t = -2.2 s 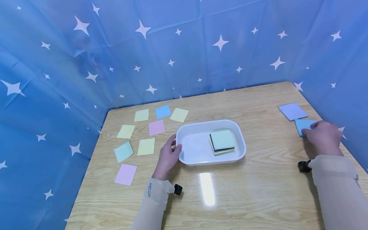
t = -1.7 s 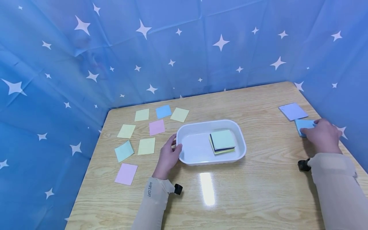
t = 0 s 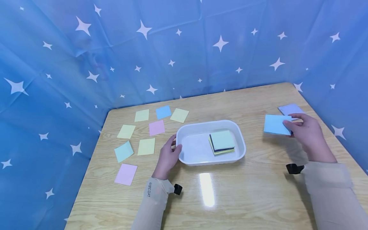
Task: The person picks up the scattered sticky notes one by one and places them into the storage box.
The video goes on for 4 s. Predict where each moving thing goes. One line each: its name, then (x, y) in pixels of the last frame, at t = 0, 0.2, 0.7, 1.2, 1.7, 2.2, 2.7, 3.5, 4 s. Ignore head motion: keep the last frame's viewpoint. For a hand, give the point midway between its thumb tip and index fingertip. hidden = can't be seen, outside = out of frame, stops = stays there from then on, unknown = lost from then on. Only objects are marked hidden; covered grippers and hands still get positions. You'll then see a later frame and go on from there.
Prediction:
blue sticky note pad: (278, 125) (268, 125) (246, 125) (225, 133) (221, 138) stops
right hand: (292, 118) (281, 118) (258, 117) (235, 124) (230, 131) (233, 135) (233, 136) (239, 124) (262, 115)

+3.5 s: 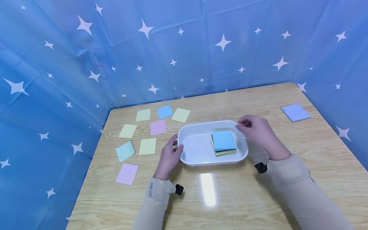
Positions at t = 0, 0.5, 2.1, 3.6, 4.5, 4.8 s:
lavender sticky note pad: (296, 112) (296, 112) (292, 110) hidden (258, 119) (242, 125)
right hand: (242, 125) (265, 116) (304, 110) unknown

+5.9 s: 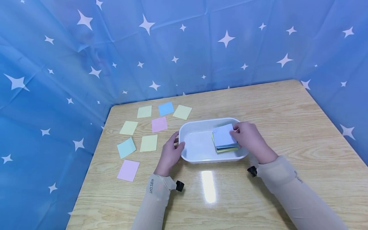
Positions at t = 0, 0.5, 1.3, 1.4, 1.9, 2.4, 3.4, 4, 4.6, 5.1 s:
left hand: (187, 136) (187, 136) (187, 137) (187, 137) (187, 137) (187, 136) (161, 136) (153, 137) (152, 139) (152, 141)
right hand: (236, 133) (238, 135) (243, 130) (245, 130) (246, 135) stops

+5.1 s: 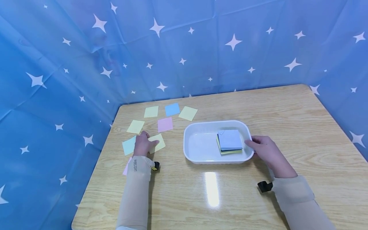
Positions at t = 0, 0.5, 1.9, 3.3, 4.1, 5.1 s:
yellow sticky note pad: (156, 142) (159, 144) (191, 132) (204, 144) stops
left hand: (157, 140) (155, 139) (190, 125) (202, 135) (205, 135) (177, 126)

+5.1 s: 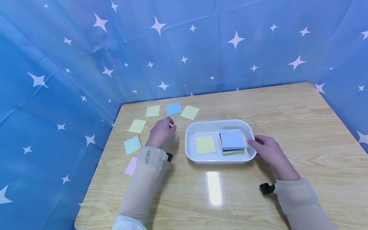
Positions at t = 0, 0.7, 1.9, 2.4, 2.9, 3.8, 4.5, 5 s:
mint green sticky note pad: (132, 145) hidden (134, 145) (135, 144) (139, 141) (156, 132) (182, 130) (200, 135)
left hand: (178, 125) (142, 131) (139, 142) (139, 137) (142, 133) (154, 127) (180, 125) (198, 130)

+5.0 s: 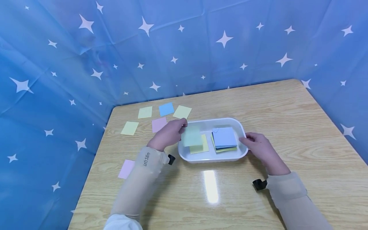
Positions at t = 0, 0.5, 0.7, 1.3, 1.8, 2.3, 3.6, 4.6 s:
mint green sticky note pad: (191, 135) (198, 140) (198, 143) (198, 145) stops
left hand: (190, 129) (199, 134) (200, 136) (200, 137) (200, 132) (185, 120) (185, 115) (183, 111)

